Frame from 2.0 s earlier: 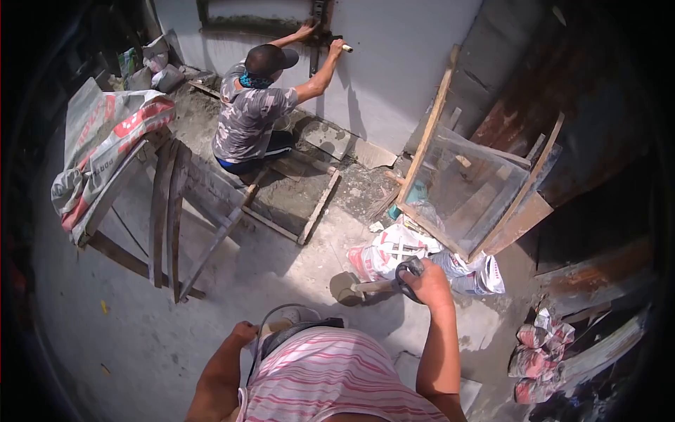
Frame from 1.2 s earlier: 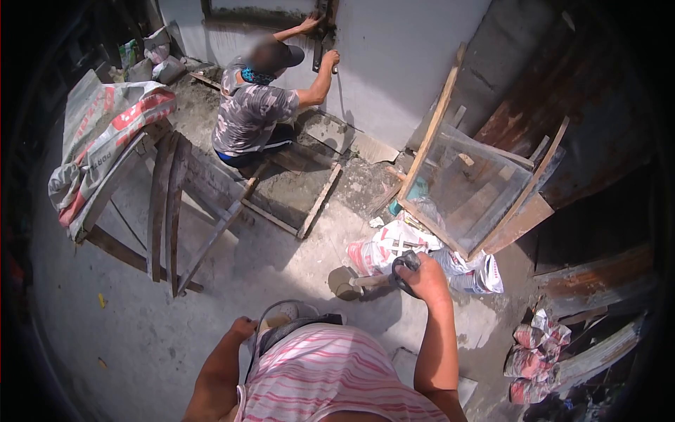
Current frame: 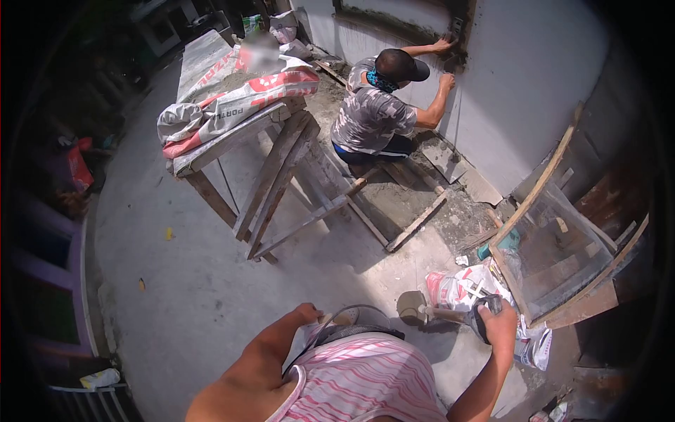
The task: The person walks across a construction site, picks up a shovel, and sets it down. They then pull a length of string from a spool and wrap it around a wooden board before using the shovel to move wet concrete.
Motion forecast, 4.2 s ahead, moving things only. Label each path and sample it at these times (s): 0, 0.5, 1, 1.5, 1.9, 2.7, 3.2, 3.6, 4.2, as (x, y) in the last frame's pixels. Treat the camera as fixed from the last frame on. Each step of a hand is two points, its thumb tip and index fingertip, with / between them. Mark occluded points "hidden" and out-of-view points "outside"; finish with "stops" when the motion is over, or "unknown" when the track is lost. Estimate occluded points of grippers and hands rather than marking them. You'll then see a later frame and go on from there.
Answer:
shovel with wooden shaft and black D-grip: (451, 315) (453, 310) (438, 307) (412, 325) (385, 351) (140, 327) (123, 276) (125, 268) (119, 206)
left hand: (323, 313)/(315, 313) (325, 313)/(316, 315) (309, 311)/(302, 313) (289, 320)/(284, 321) (261, 361)/(256, 365) (173, 335)/(169, 319) (128, 272)/(127, 274) (128, 260)/(127, 264) (121, 201)/(120, 203)
right hand: (483, 308)/(493, 302) (484, 303)/(494, 297) (466, 296)/(477, 293) (426, 330)/(439, 321) (379, 372)/(389, 364) (112, 340)/(118, 330) (134, 237)/(144, 230) (180, 219)/(189, 216) (185, 179)/(190, 178)

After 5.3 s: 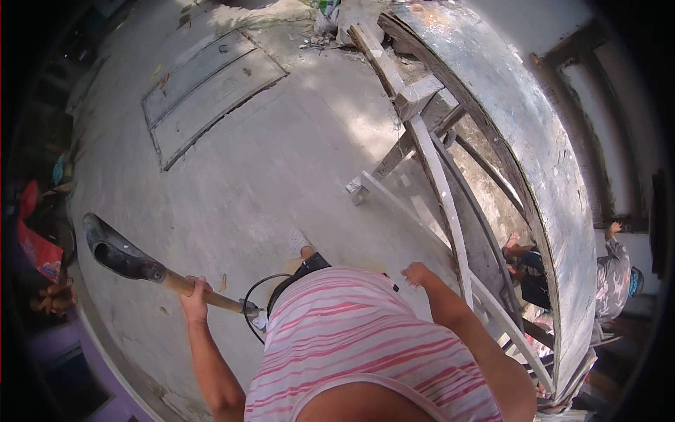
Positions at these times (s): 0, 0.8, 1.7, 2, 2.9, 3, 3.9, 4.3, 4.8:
shovel with wooden shaft and black D-grip: (205, 296) (216, 38) outside outside outside outside (455, 29) (463, 29) (458, 7)
orange wooden spool of white string: hidden (476, 90) (476, 90) (476, 90) (476, 90) (476, 90) (476, 88) (482, 86) (486, 66)
left hand: (201, 277)/(199, 284) (225, 33)/(218, 34) outside outside outside (433, 2)/(430, 1) (459, 28)/(453, 26) (468, 26)/(461, 24) (461, 9)/(456, 8)
right hand: (401, 273)/(406, 279) (336, 150)/(337, 161) (347, 79)/(342, 86) (400, 54)/(397, 61) (459, 66)/(459, 71) (466, 67)/(466, 72) (475, 85)/(476, 85) (480, 83)/(481, 83) (489, 63)/(489, 69)

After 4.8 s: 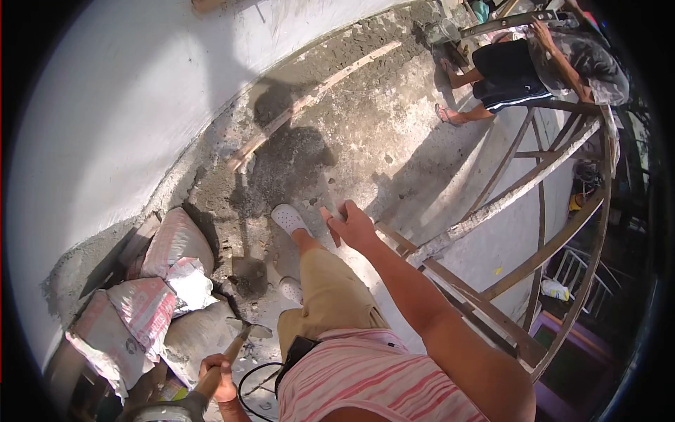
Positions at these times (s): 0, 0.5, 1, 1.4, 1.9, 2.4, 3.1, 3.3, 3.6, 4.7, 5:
shovel with wooden shaft and black D-grip: (221, 365) (220, 366) (237, 363) (265, 359) (363, 357) (419, 341) (432, 318) (434, 318) (431, 307) (431, 314) (431, 314)
orange wooden spool of white string: (335, 223) (516, 360) (579, 343) (560, 350) (560, 350) (560, 350) (560, 350) (560, 350) (560, 350) (574, 355) outside
left hand: (226, 362)/(221, 362) (257, 382)/(252, 385) (278, 389)/(271, 390) (309, 392)/(301, 392) (397, 396)/(392, 387) (391, 392)/(380, 378) (353, 399)/(342, 391) (343, 399)/(332, 393) (350, 400)/(341, 393) (405, 391)/(395, 384) outside
right hand: (330, 220)/(343, 214) (523, 363)/(524, 347) (586, 334)/(579, 336) (575, 339)/(576, 341) outside (444, 368)/(451, 357) (463, 337)/(469, 327) (466, 336)/(471, 327) (460, 328)/(467, 317) (574, 372)/(569, 365) outside

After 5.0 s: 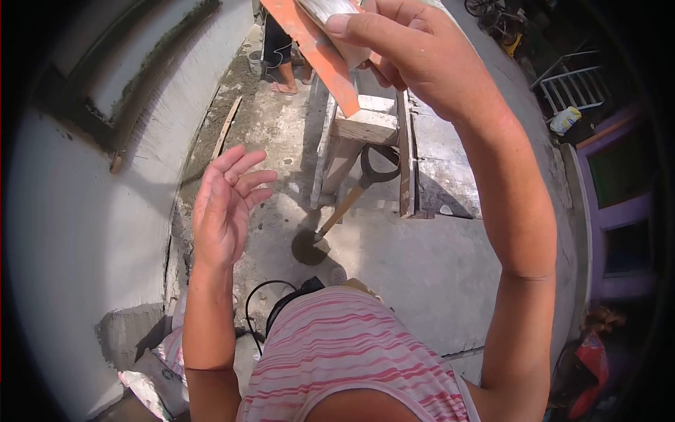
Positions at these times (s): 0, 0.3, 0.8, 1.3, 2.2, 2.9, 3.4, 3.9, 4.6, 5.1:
orange wooden spool of white string: (329, 23) (221, 225) (205, 269) (210, 288) (202, 274) (199, 276) (206, 281) (233, 275) (201, 247) (233, 265)
left hand: (227, 170)/(251, 152) (194, 222)/(212, 207) (175, 262)/(199, 259) (177, 280)/(202, 272) (180, 277)/(190, 269) (172, 276)/(184, 273) (173, 277)/(184, 273) (212, 266)/(218, 264) (178, 245)/(186, 246) (208, 255)/(218, 257)
right hand: (338, 34)/(354, 54) (224, 247)/(248, 237) (196, 250)/(199, 255) (210, 234)/(215, 244) (213, 257)/(217, 265) (208, 248)/(208, 248) (207, 246)/(213, 244) (218, 242)/(224, 240) (230, 303)/(233, 298) (207, 229)/(211, 227)

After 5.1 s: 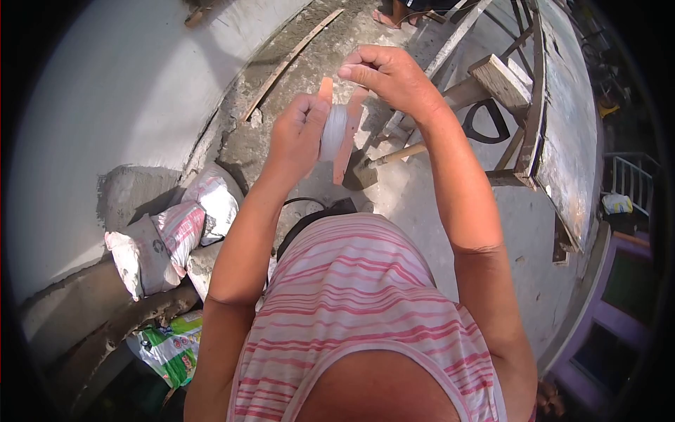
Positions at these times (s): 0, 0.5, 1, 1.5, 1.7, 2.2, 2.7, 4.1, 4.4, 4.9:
orange wooden spool of white string: (335, 132) (302, 89) (318, 109) (334, 123) (333, 125) (342, 116) (327, 82) (382, 56) (400, 92) (410, 122)
left hand: (323, 102)/(328, 112) (280, 69)/(286, 74) (291, 79)/(305, 83) (321, 94)/(323, 101) (318, 90)/(330, 96) (330, 87)/(332, 96) (306, 59)/(317, 64) (358, 9)/(403, 33) (415, 44)/(435, 68) (442, 90)/(438, 109)
right hand: (346, 73)/(347, 75) (327, 163)/(327, 161) (328, 110)/(328, 113) (354, 79)/(355, 78) (345, 85)/(343, 88) (363, 84)/(367, 83) (343, 140)/(340, 145) (482, 92)/(470, 94) (497, 86)/(489, 87) (506, 74)/(495, 72)

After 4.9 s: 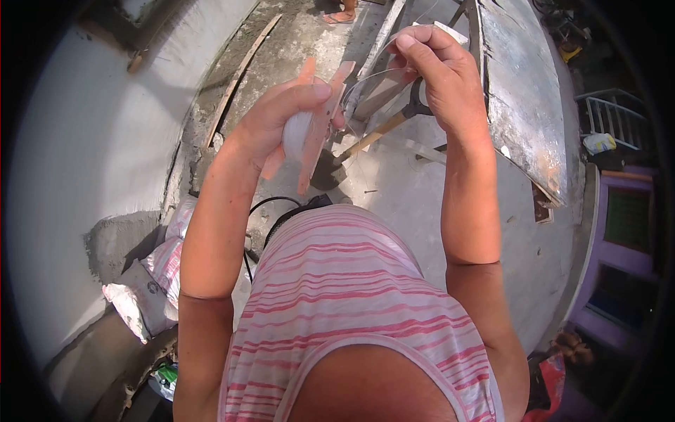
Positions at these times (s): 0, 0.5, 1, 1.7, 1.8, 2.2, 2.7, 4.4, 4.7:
orange wooden spool of white string: (304, 130) (283, 133) (287, 124) (274, 107) (267, 107) (161, 159) (127, 245) hidden hidden
left hand: (324, 86)/(338, 104) (289, 86)/(315, 101) (279, 79)/(313, 93) (246, 47)/(308, 63) (221, 46)/(306, 54) (78, 136)/(177, 76) (86, 232)/(117, 193) unknown
right hand: (402, 39)/(393, 42) (417, 50)/(402, 54) (358, 111)/(355, 116) (412, 135)/(408, 119) (400, 111)/(399, 97) (372, 70)/(372, 60) (383, 52)/(382, 60) unknown

